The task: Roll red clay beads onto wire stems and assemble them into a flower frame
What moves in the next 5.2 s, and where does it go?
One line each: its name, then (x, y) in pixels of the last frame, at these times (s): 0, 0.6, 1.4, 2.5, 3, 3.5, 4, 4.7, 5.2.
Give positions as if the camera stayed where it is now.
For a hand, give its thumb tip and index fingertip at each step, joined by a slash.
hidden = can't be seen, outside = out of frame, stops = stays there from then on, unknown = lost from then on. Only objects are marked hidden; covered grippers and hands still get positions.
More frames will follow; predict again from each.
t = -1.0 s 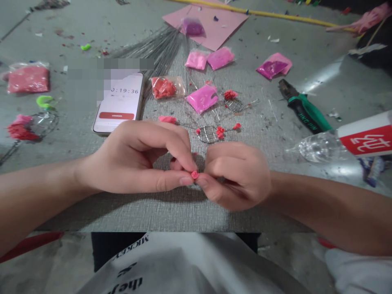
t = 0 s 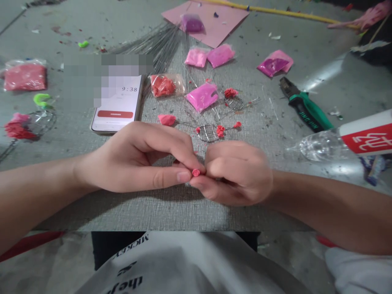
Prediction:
small red clay rosebud: (196, 172) (186, 161) (180, 151) stops
pinkish-red clay lump: (167, 119) (167, 119) (167, 122) (179, 140) (171, 125) (168, 119) (166, 116) stops
left hand: (197, 182)/(208, 181) (180, 167)/(191, 167) (168, 133)/(171, 126) (186, 152)/(192, 140) (179, 134)/(180, 130) (177, 125)/(181, 114) (188, 145)/(186, 153) (187, 151)/(185, 160) (182, 151)/(184, 157)
right hand: (190, 185)/(218, 192) (197, 166)/(214, 179) (203, 152)/(222, 170) (197, 149)/(195, 148) (202, 145)/(205, 155) (190, 155)/(197, 155) (192, 158)/(185, 152) (192, 160)/(179, 155) (186, 158)/(190, 152)

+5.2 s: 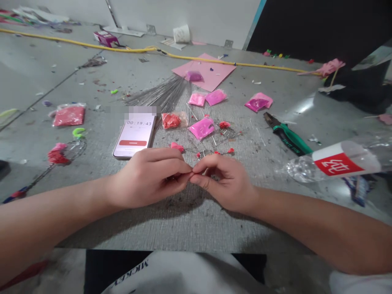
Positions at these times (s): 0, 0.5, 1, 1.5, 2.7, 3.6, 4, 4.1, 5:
small red clay rosebud: (186, 173) (186, 173) (186, 173) hidden hidden hidden hidden hidden (189, 158)
left hand: (188, 174)/(190, 179) (182, 155)/(187, 153) (181, 167)/(183, 173) (183, 168)/(184, 173) (186, 169)/(188, 172) (185, 161)/(187, 163) (185, 164)/(188, 164) (185, 163)/(187, 164) (190, 165)/(187, 163)
right hand: (191, 180)/(194, 175) (199, 178)/(195, 185) (199, 170)/(196, 179) (199, 167)/(195, 178) (211, 155)/(203, 173) (190, 190)/(187, 185) (188, 197)/(184, 188) (188, 197)/(184, 187) (211, 179)/(191, 166)

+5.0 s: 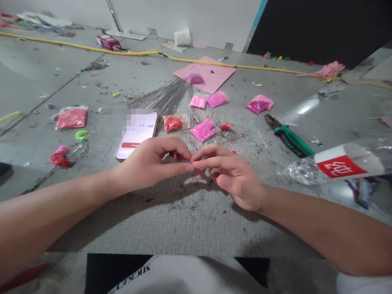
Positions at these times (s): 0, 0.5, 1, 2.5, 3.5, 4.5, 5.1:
small red clay rosebud: (192, 161) (192, 159) (193, 158) (191, 158) (192, 169) (195, 173) (195, 177)
left hand: (193, 167)/(190, 165) (194, 163)/(192, 163) (191, 166)/(192, 163) (191, 163)/(193, 166) (190, 175)/(195, 174) (192, 178)/(195, 177) (194, 181)/(197, 180)
right hand: (215, 182)/(195, 169) (215, 182)/(196, 166) (214, 184)/(196, 165) (209, 186)/(195, 166) (205, 178)/(200, 181) (200, 177)/(199, 182) (198, 181)/(197, 182)

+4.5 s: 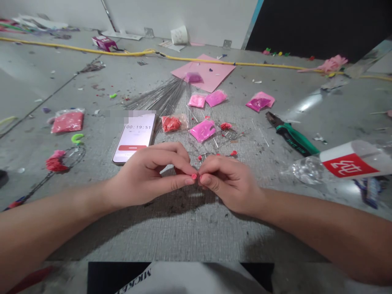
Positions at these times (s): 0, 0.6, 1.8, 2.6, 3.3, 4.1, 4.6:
small red clay rosebud: (194, 176) (195, 181) (197, 192) (197, 191) (197, 193) (198, 193) (197, 190)
left hand: (192, 181)/(194, 180) (193, 185)/(196, 184) (202, 201)/(196, 199) (201, 201)/(196, 196) (199, 202)/(196, 199) (197, 200)/(198, 199) (198, 199)/(193, 195)
right hand: (199, 181)/(199, 185) (198, 184)/(197, 186) (197, 194)/(197, 196) (200, 193)/(199, 193) (199, 196)/(198, 193) (197, 196)/(198, 194) (197, 194)/(198, 191)

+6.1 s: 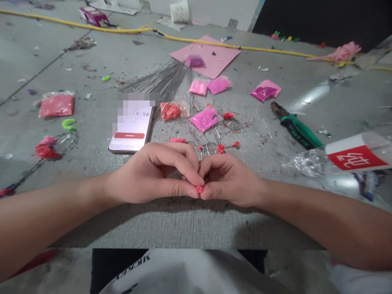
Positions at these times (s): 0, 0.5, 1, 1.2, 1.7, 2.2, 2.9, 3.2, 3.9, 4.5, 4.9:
small red clay rosebud: (200, 189) (195, 187) (195, 214) (198, 205) (173, 111) (177, 106) (184, 115) (186, 116) (188, 120) (187, 122) (188, 133)
wire frame with red clay flowers: (213, 149) (213, 149) (213, 149) (213, 149) (213, 149) (213, 149) (213, 149) (213, 155) (213, 156) (215, 150) (209, 135)
left hand: (199, 197)/(206, 195) (197, 192)/(201, 193) (196, 216)/(201, 223) (198, 204)/(203, 209) (176, 117)/(174, 117) (181, 113)/(181, 114) (187, 120)/(184, 121) (188, 123)/(184, 123) (190, 125)/(187, 124) (190, 129)/(186, 128) (190, 140)/(188, 138)
right hand: (198, 202)/(202, 187) (203, 199)/(203, 187) (205, 144)/(207, 151) (204, 133)/(204, 133) (189, 137)/(184, 139) (189, 139)/(190, 142) (211, 143)/(209, 145) (209, 144)/(206, 148) (209, 145)/(204, 149) (210, 141)/(206, 143) (201, 124)/(201, 119)

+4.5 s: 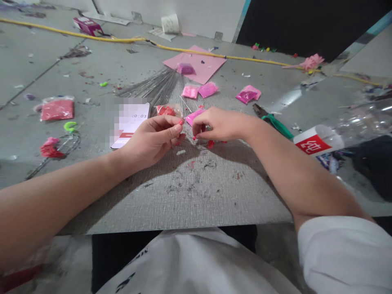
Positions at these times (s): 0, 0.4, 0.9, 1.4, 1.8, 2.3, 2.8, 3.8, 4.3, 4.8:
small red clay rosebud: (181, 122) (183, 131) (178, 127) (181, 132) (178, 124) (180, 126) (182, 131) (184, 128) stops
wire frame with red clay flowers: (205, 142) (198, 130) (189, 133) (191, 135) (187, 136) (188, 136) (187, 144) (187, 146) (187, 146) (180, 148)
left hand: (184, 127)/(181, 127) (184, 137)/(183, 135) (179, 131)/(179, 129) (183, 135)/(182, 133) (180, 131)/(179, 129) (181, 131)/(181, 130) (183, 136)/(183, 134) (184, 137)/(175, 135) (184, 137)/(175, 134) (182, 135)/(174, 131)
right hand: (201, 138)/(199, 140) (193, 123)/(193, 119) (186, 121)/(185, 118) (185, 122)/(186, 120) (182, 121)/(182, 119) (182, 121)/(184, 118) (185, 139)/(181, 133) (192, 129)/(189, 131) (188, 128)/(188, 123) (192, 133)/(192, 132)

